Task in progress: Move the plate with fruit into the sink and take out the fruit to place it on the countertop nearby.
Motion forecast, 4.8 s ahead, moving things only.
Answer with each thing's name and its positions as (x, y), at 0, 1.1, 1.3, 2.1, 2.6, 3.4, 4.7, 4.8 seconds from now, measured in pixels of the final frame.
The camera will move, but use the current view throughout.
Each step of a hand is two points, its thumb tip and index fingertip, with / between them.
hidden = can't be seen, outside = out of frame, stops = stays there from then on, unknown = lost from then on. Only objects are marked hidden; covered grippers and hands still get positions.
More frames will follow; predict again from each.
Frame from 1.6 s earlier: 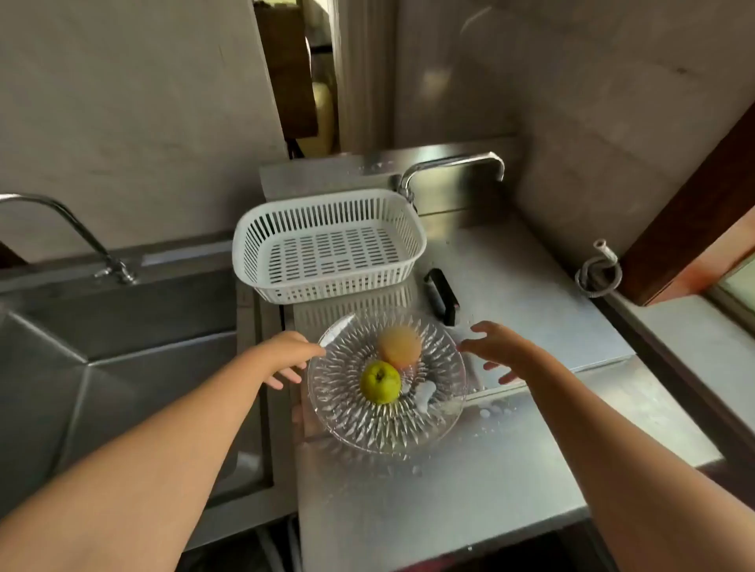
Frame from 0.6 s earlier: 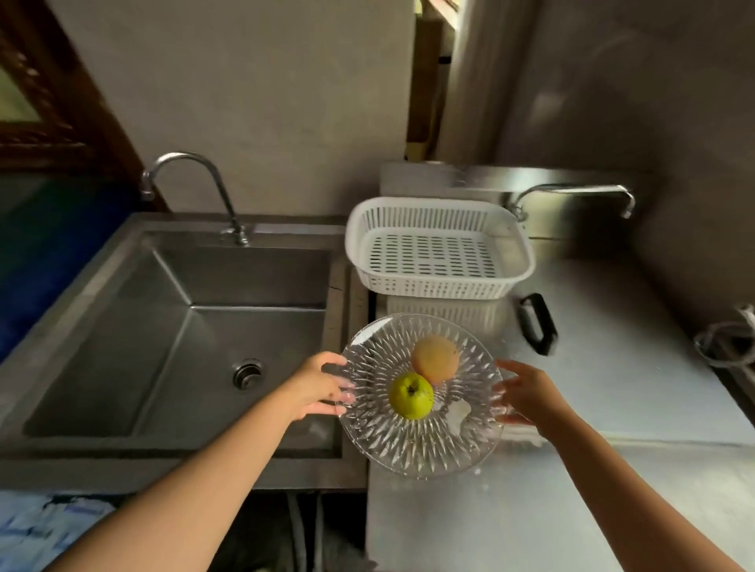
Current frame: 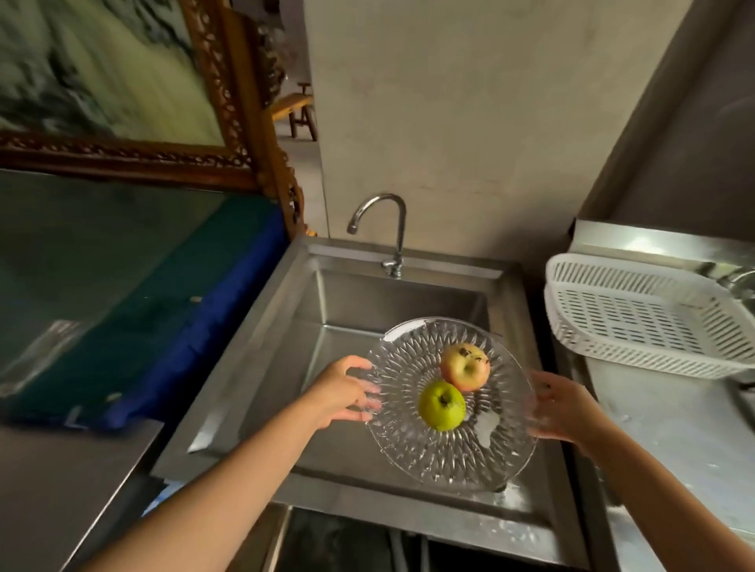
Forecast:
clear patterned glass plate: (451, 403) (378, 395) (374, 405) (372, 412) stops
green apple: (441, 406) (362, 344) (377, 358) (381, 367) (381, 367) (248, 252) (126, 272) (126, 272)
yellow-red apple: (465, 367) (388, 367) (386, 380) (387, 387) (388, 387) (291, 274) (176, 293) (176, 293)
left hand: (360, 404)/(374, 368) (339, 380)/(341, 368) (338, 388)/(342, 377) (354, 370)/(347, 359) (384, 373)/(382, 359) (255, 262)/(249, 251) (159, 294)/(140, 280) (188, 289)/(175, 275)
right hand: (536, 426)/(521, 388) (413, 385)/(412, 369) (408, 400)/(411, 382) (396, 399)/(408, 375) (382, 395)/(391, 375) (281, 289)/(289, 265) (198, 291)/(212, 267) (227, 290)/(232, 272)

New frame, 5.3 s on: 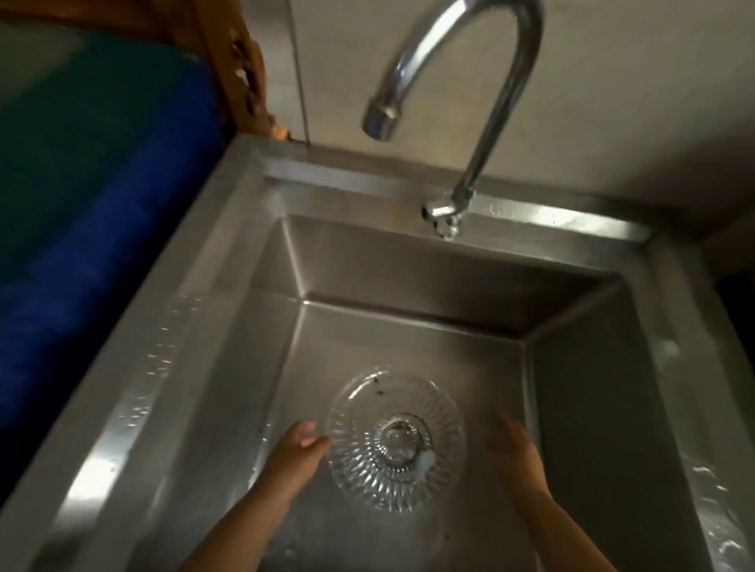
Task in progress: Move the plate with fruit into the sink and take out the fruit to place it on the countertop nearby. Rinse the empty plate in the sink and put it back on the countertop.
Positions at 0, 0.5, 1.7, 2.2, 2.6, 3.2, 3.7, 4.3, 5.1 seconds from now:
clear patterned glass plate: (396, 440) (394, 447) (384, 376) (351, 341) (371, 286) (333, 331) (339, 341) (415, 345) outside
chrome faucet handle: (439, 216) (439, 216) (443, 191) (443, 202) (443, 202) (439, 206) (447, 214) stops
left hand: (338, 437)/(320, 423) (341, 456)/(346, 437) (303, 399)/(299, 362) (275, 316)/(284, 284) (295, 327)/(295, 297) (261, 362)/(253, 315) (287, 391)/(269, 338) (322, 417)/(303, 325) (702, 316)/outside
right hand: (482, 447)/(493, 420) (456, 438)/(458, 436) (456, 173)/(440, 187) (430, 354)/(420, 346) (471, 223)/(453, 204) (442, 194)/(437, 223) (440, 229)/(445, 244) (527, 366)/(528, 330) unknown

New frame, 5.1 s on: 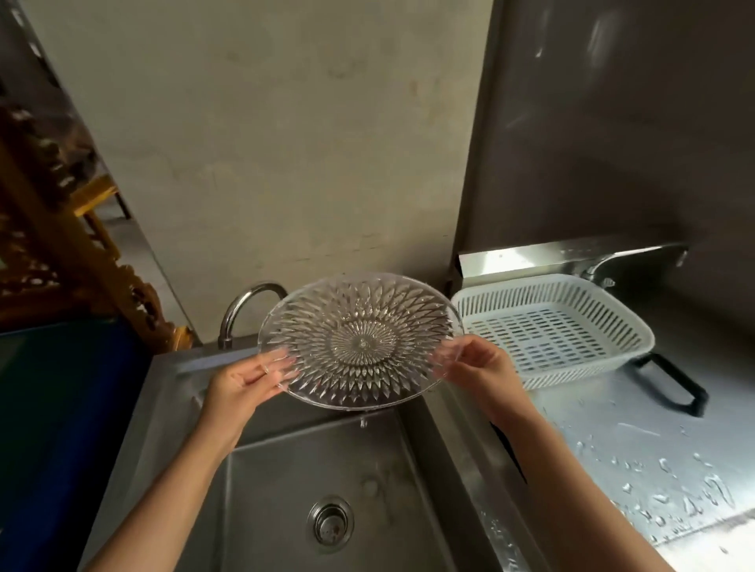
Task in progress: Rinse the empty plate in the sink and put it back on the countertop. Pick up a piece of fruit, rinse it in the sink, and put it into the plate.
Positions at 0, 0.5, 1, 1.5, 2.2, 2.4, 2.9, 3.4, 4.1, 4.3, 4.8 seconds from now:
clear patterned glass plate: (361, 342) (501, 360) (698, 474) (653, 498) (667, 497) (667, 497) hidden hidden hidden hidden hidden
yellow-red apple: outside outside outside outside outside outside outside outside outside outside (173, 439)
left hand: (279, 378)/(286, 350) (416, 370)/(430, 346) (590, 447)/(599, 415) (564, 471)/(557, 444) (559, 439)/(544, 420) (527, 412)/(513, 392) (212, 474)/(205, 451) outside outside outside (157, 446)/(155, 430)
right hand: (439, 366)/(439, 353) (593, 423)/(601, 404) outside outside/(750, 531) outside (717, 481)/(710, 463) (327, 425)/(320, 408) (6, 543)/(19, 514) outside outside (148, 454)/(167, 432)

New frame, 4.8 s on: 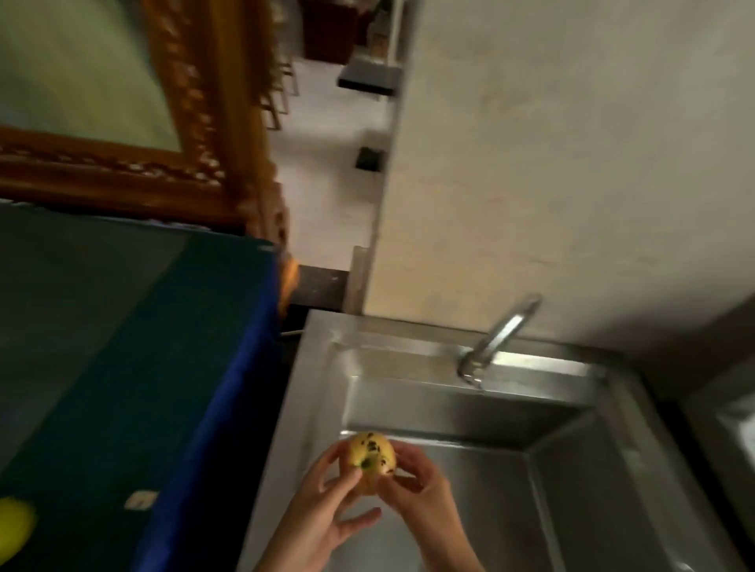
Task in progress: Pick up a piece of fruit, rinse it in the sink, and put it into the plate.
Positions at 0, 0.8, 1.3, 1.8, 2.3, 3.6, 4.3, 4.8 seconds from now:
yellow-red apple: (368, 460) (440, 431) (443, 413) (447, 419) (444, 416) (499, 454) outside outside
left hand: (361, 472)/(358, 445) (440, 433)/(434, 419) (438, 416)/(432, 407) (452, 422)/(444, 399) (441, 407)/(444, 395) (486, 449)/(504, 451) outside outside
right hand: (366, 495)/(372, 455) (507, 382)/(493, 380) (453, 428)/(449, 408) (463, 419)/(455, 402) (449, 430)/(446, 395) (508, 455)/(503, 422) outside outside

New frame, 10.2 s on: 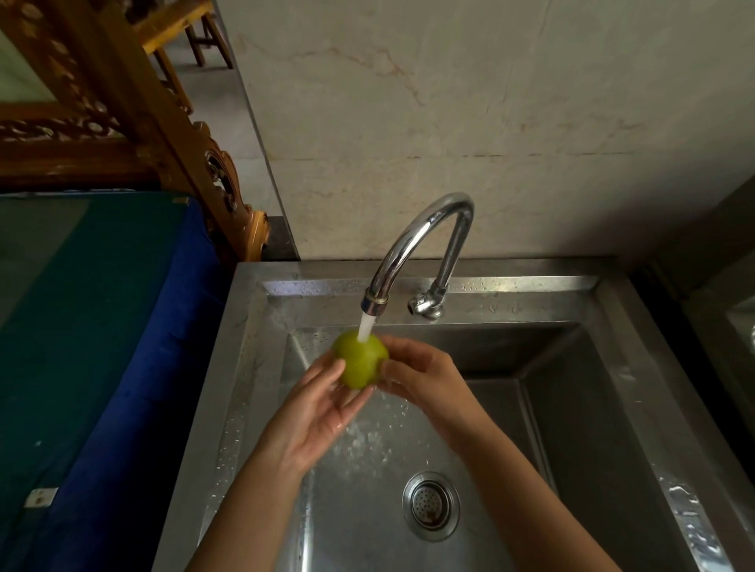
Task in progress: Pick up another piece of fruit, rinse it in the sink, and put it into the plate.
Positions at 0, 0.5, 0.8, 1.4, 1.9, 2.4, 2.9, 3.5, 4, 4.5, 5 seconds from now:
green apple: (360, 359) (366, 353) (374, 353) (359, 359) (359, 390) (636, 569) outside outside outside outside outside
left hand: (352, 365)/(361, 345) (376, 369)/(360, 326) (379, 352)/(366, 329) (346, 352)/(356, 348) (364, 397)/(356, 361) outside/(606, 480) outside outside outside outside outside
right hand: (379, 363)/(368, 340) (374, 356)/(370, 331) (403, 317)/(400, 319) (419, 301)/(421, 309) (416, 374)/(393, 395) (651, 554)/(601, 505) unknown

